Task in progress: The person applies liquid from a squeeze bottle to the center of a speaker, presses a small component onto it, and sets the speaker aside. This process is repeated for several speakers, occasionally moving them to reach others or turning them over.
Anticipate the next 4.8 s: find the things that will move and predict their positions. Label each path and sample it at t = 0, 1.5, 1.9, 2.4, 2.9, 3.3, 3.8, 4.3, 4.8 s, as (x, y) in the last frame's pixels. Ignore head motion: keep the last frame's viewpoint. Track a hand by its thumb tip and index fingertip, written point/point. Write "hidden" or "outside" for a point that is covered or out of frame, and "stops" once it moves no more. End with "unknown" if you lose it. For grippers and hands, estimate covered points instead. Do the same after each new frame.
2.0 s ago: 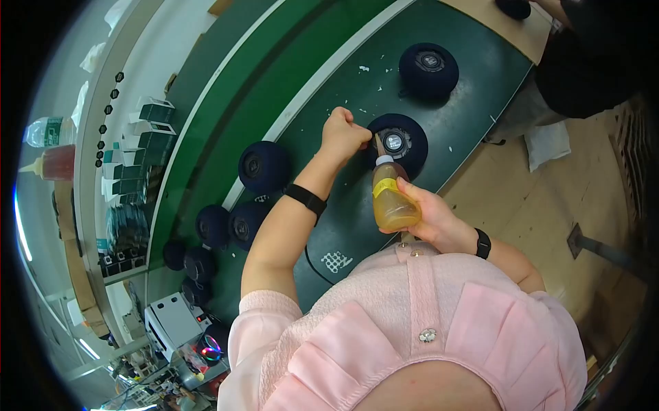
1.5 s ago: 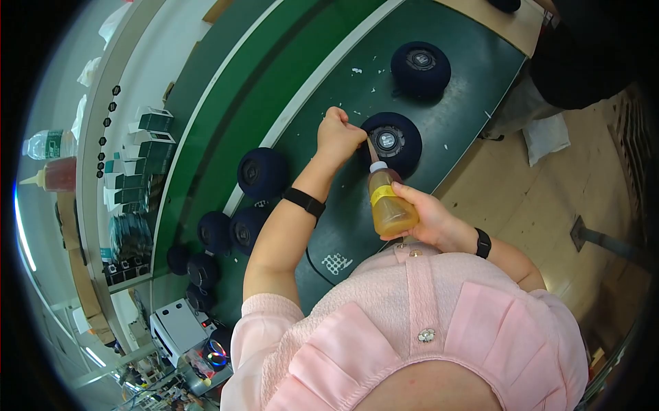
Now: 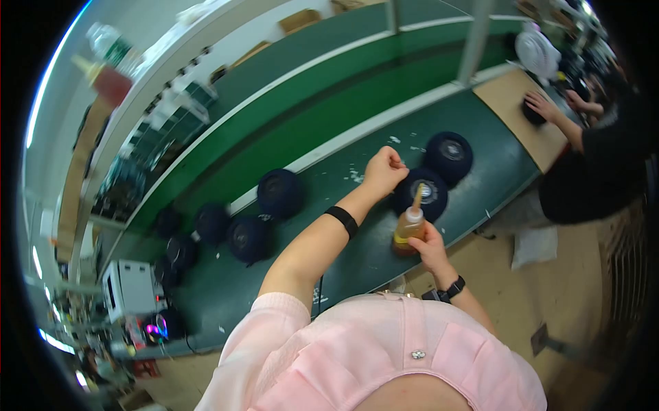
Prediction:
squeeze bottle of amber glue: (409, 231) (361, 251) (358, 252) (365, 252) (354, 258) (354, 258) (354, 257) (361, 251) (364, 255)
round navy fabric speaker: (420, 195) (433, 155) stops
round navy fabric speaker: (280, 193) (320, 206) (333, 213) (339, 214) stops
left hand: (404, 171)/(396, 162) (292, 197)/(283, 185) (308, 203)/(300, 189) (319, 199)/(313, 184) (318, 201)/(314, 186) (318, 204)/(314, 191) (319, 201)/(315, 188) (322, 202)/(318, 188) (339, 194)/(346, 188)
right hand: (408, 241)/(412, 217) (364, 246)/(357, 242) (356, 238)/(353, 252) (362, 235)/(361, 251) (353, 244)/(350, 256) (353, 244)/(349, 257) (356, 240)/(347, 254) (365, 234)/(355, 249) (370, 238)/(358, 252)

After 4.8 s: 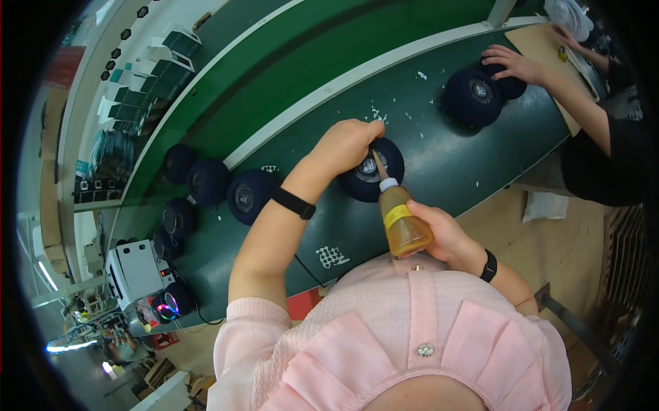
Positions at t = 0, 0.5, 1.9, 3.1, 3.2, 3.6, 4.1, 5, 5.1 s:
squeeze bottle of amber glue: (403, 220) (398, 222) (406, 224) (415, 229) (415, 229) (412, 227) (420, 228) (426, 235) (425, 235)
round navy fabric speaker: (373, 170) (377, 174) (388, 173) (394, 174) (393, 175) (397, 176) (399, 176) (408, 180) (408, 181)
left hand: (368, 142)/(376, 134) (357, 147)/(358, 128) (358, 157)/(351, 139) (385, 143)/(389, 130) (379, 144)/(381, 129) (373, 148)/(374, 133) (373, 151)/(369, 134) (413, 162)/(421, 156) (415, 163)/(420, 157)
right hand: (412, 200)/(394, 215) (406, 203)/(388, 219) (417, 202)/(396, 218) (427, 211)/(407, 224) (426, 210)/(406, 224) (424, 208)/(403, 220) (435, 205)/(407, 218) (439, 218)/(418, 227) (438, 218)/(418, 227)

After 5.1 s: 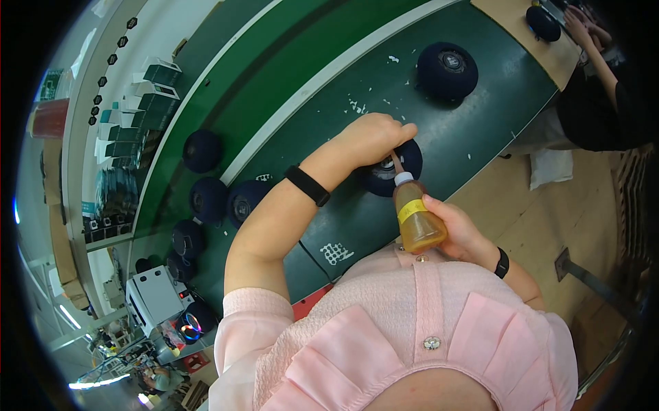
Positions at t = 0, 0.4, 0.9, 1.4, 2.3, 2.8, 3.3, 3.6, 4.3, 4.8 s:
squeeze bottle of amber glue: (416, 216) (420, 217) (421, 226) (424, 223) (407, 215) (414, 215) (420, 215) (417, 211) (434, 168) (463, 156)
round navy fabric speaker: (390, 164) (392, 165) (392, 161) (394, 163) (394, 160) (395, 161) (396, 158) (402, 142) (405, 128) (427, 104)
left hand: (395, 146)/(399, 138) (402, 153)/(409, 145) (392, 128)/(406, 116) (398, 140)/(407, 135) (378, 137)/(372, 114) (376, 137)/(371, 116) (376, 134)/(365, 114) (379, 126)/(363, 108) (391, 156)/(364, 127) (262, 86)/(237, 94)

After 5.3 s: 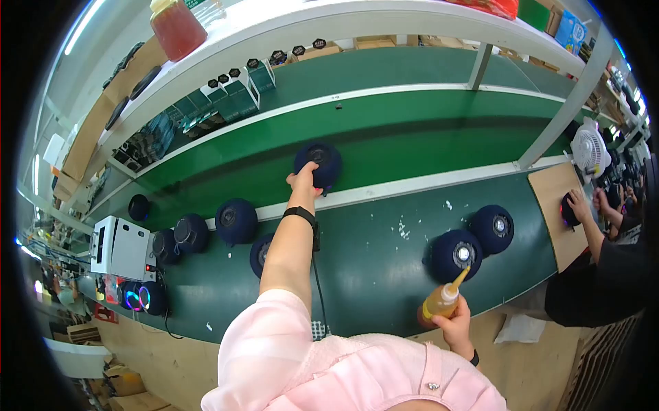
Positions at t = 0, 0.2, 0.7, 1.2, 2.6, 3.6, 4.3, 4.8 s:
squeeze bottle of amber glue: (439, 305) (431, 305) (423, 312) (413, 317) (386, 314) (398, 313) (397, 318) (395, 318)
round navy fabric speaker: (317, 165) (351, 200) (390, 278) (390, 280) (400, 279) (414, 288) (411, 289) (418, 288)
left hand: (315, 166)/(294, 175) (342, 197)/(319, 193) (373, 253)/(371, 231) (372, 237)/(368, 219) (371, 251)/(362, 238) (413, 256)/(422, 255) (405, 255)/(420, 252) (394, 256)/(388, 238)
right hand: (432, 319)/(445, 290) (425, 318)/(436, 287) (420, 320)/(425, 295) (413, 320)/(412, 307) (399, 304)/(376, 308) (410, 305)/(390, 308) stops

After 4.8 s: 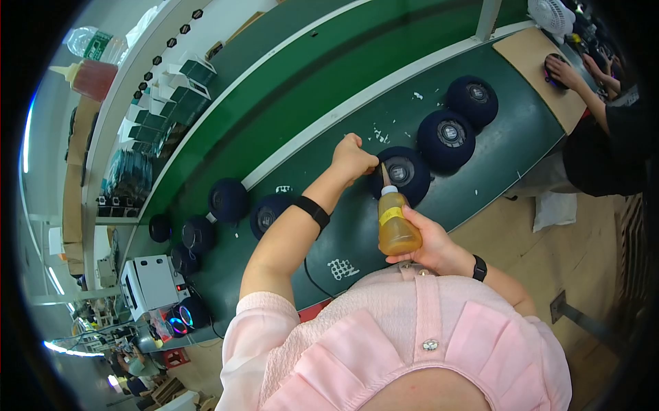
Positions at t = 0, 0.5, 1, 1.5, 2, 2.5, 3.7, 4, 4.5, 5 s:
squeeze bottle of amber glue: (396, 223) (395, 220) (392, 223) (398, 227) (405, 224) (409, 220) (400, 226) (403, 226) (413, 226) (412, 226)
left hand: (375, 162)/(362, 146) (376, 162)/(361, 149) (376, 162)/(359, 149) (376, 162)/(358, 149) (377, 164)/(361, 150) (402, 149)/(404, 140) (383, 161)/(369, 146) (383, 160)/(369, 146) (382, 161)/(370, 146) (409, 157)/(418, 150)
right hand: (405, 207)/(386, 219) (405, 204)/(384, 215) (402, 207)/(381, 216) (406, 211)/(387, 222) (413, 208)/(395, 220) (418, 206)/(400, 217) (409, 212)/(389, 223) (411, 211)/(392, 223) (421, 210)/(402, 222) (420, 213)/(403, 224)

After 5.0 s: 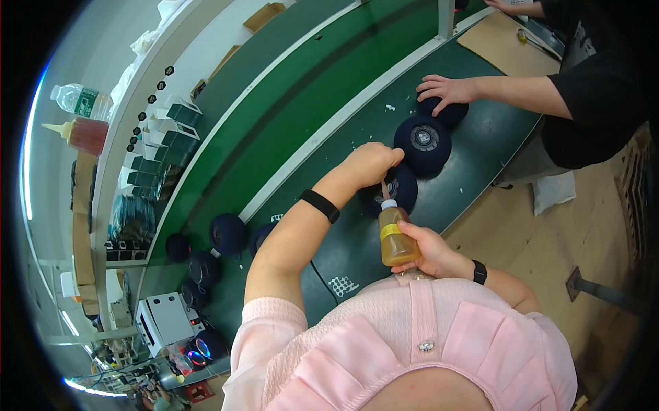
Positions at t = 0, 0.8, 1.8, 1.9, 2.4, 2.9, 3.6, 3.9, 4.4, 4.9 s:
squeeze bottle of amber glue: (396, 235) (391, 237) (394, 238) (398, 240) (398, 235) (413, 239) (423, 197) (450, 195) (388, 202) (321, 212)
round navy fabric speaker: (388, 190) (386, 193) (388, 189) (387, 190) (387, 189) (387, 190) (404, 159) (430, 114) stops
round navy fabric speaker: (178, 248) (178, 248) (178, 248) (178, 248) (178, 248) (178, 248) (178, 248) (178, 248) (178, 248) (153, 235)
left hand: (384, 170)/(391, 162) (361, 179)/(349, 166) (363, 181)/(349, 172) (364, 182)/(349, 172) (363, 183)/(349, 171) (344, 199)/(331, 194) (402, 179)/(376, 166) (430, 128)/(403, 115) (192, 222)/(195, 220) (183, 226)/(193, 236)
right hand: (401, 221)/(388, 235) (396, 222)/(381, 236) (399, 223)/(385, 236) (402, 225)/(387, 238) (404, 219)/(389, 234) (414, 230)/(407, 232) (423, 203)/(421, 184) (452, 200)/(447, 179) (396, 207)/(384, 183) (319, 220)/(324, 200)

